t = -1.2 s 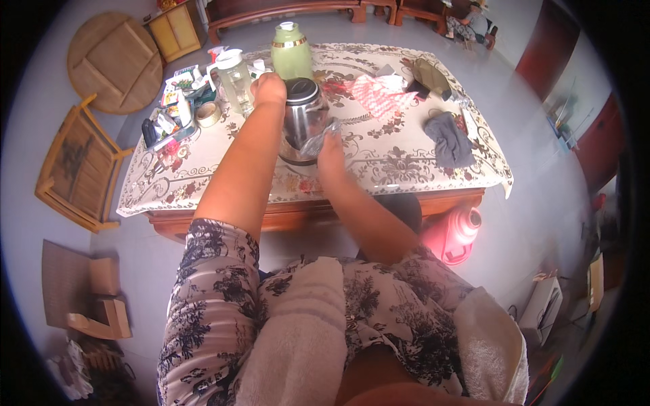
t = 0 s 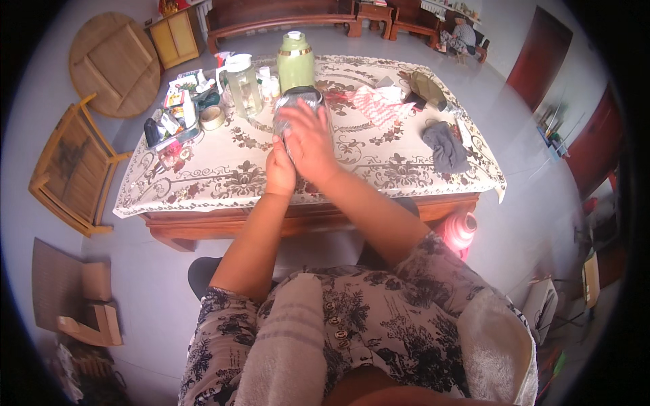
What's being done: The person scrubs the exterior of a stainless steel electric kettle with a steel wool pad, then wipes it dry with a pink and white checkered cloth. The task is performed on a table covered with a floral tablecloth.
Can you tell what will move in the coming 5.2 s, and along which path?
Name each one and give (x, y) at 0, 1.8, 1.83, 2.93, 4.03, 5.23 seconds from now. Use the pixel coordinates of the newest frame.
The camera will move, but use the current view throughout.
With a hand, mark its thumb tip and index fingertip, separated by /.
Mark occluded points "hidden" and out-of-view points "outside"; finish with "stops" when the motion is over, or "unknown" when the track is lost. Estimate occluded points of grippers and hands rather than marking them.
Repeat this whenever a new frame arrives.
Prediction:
stainless steel electric kettle: (303, 114) (301, 128) (301, 127) (305, 121) stops
silver-gray steel wool pad: (289, 114) (331, 149) (329, 153) (313, 160) (288, 132) (287, 125)
left hand: (273, 136)/(296, 138) (269, 134)/(291, 149) (268, 135)/(290, 149) (283, 131)/(301, 143) (297, 134)/(290, 137) (300, 129)/(289, 135)
right hand: (287, 134)/(283, 123) (323, 164)/(327, 154) (320, 166)/(322, 157) (318, 160)/(325, 146) (322, 121)/(311, 142) (307, 141)/(312, 142)

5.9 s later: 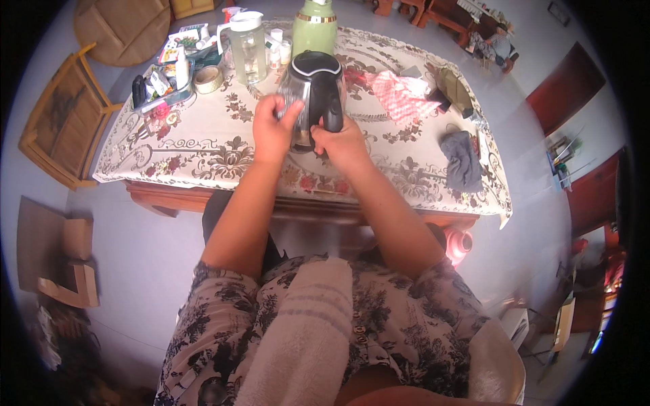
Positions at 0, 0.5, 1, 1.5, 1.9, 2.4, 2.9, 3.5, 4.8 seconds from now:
stainless steel electric kettle: (312, 97) (318, 98) (328, 101) (318, 100) (322, 97) (330, 98) (335, 100) (332, 88) (346, 112)
silver-gray steel wool pad: (288, 101) (292, 135) (292, 120) (293, 105) (273, 119) (267, 114) (288, 115) hidden (311, 94)
left hand: (305, 106)/(286, 109) (300, 140)/(287, 142) (301, 127)/(290, 124) (309, 107)/(286, 86) (273, 103)/(257, 96) (267, 103)/(256, 97) (285, 107)/(287, 101) (308, 91)/(293, 72) (302, 90)/(317, 94)
right hand: (313, 129)/(320, 128) (333, 122)/(339, 118) (355, 125)/(362, 121) (338, 132)/(347, 124) (321, 145)/(327, 132) (324, 141)/(329, 134) (327, 138)/(333, 126) (335, 120)/(323, 129) (414, 128)/(398, 131)

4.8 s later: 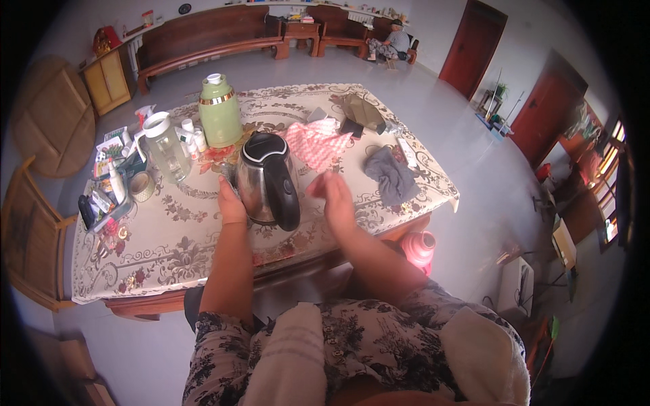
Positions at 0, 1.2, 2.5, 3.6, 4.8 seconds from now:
silver-gray steel wool pad: (229, 175) (228, 187) (243, 189) (229, 146) (249, 177)
left hand: (219, 175)/(234, 172) (223, 187)/(233, 184) (258, 197)/(227, 174) (223, 151)/(231, 142) (257, 184)/(231, 153)
right hand: (325, 172)/(313, 180) (284, 126)/(264, 137) (279, 126)/(264, 136) stops

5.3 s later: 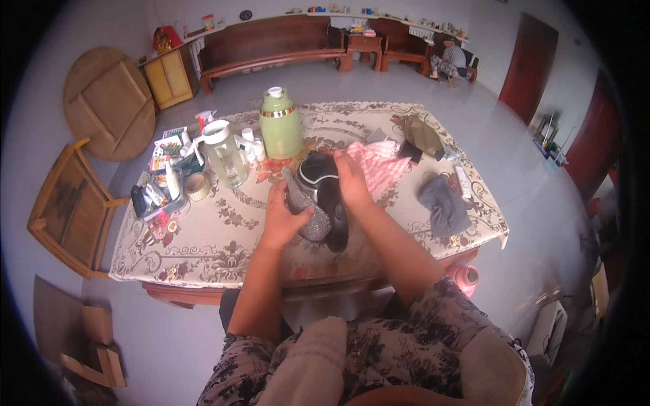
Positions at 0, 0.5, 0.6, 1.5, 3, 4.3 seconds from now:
silver-gray steel wool pad: (307, 208) (301, 216) (303, 218) (312, 203) (298, 170) (288, 162)
left hand: (306, 208)/(287, 180) (308, 219)/(285, 189) (309, 222)/(285, 193) (318, 201)/(300, 186) (295, 157)/(311, 164) (286, 173)/(296, 169)

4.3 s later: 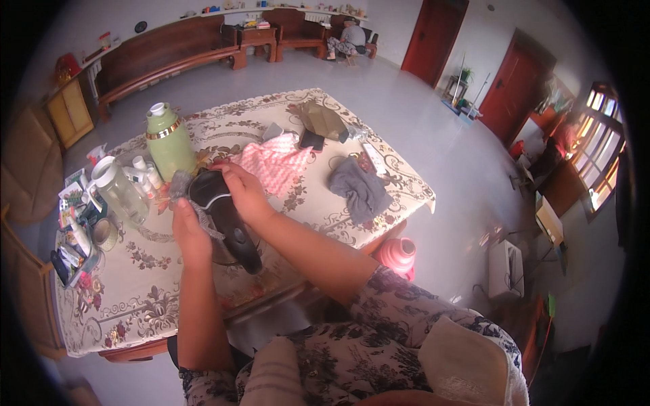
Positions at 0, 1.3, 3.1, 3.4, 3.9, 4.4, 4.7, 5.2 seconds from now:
silver-gray steel wool pad: (180, 187) (219, 263) (191, 243) (198, 249) (211, 259) (191, 192) (202, 244) (191, 183)
left hand: (179, 201)/(191, 190) (212, 261)/(214, 253) (202, 236)/(195, 225) (205, 224)/(202, 207) (227, 270)/(206, 242) (192, 214)/(195, 201) (215, 252)/(209, 234) (186, 195)/(187, 180)

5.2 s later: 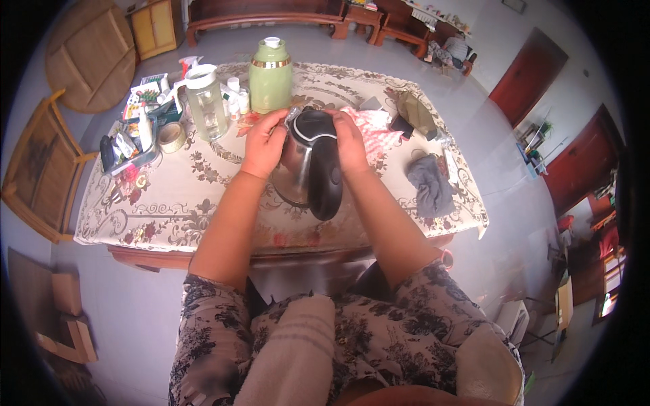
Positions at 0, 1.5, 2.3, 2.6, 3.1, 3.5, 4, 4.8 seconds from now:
silver-gray steel wool pad: (288, 118) (284, 130) (263, 175) (263, 188) (262, 207) (264, 213) (274, 213) (286, 200)
left hand: (280, 126)/(286, 114) (280, 125)/(287, 112) (277, 179)/(279, 164) (271, 118)/(290, 127) (282, 218)/(279, 194) (288, 226)/(288, 201) (299, 231)/(303, 206) (294, 212)/(292, 204)

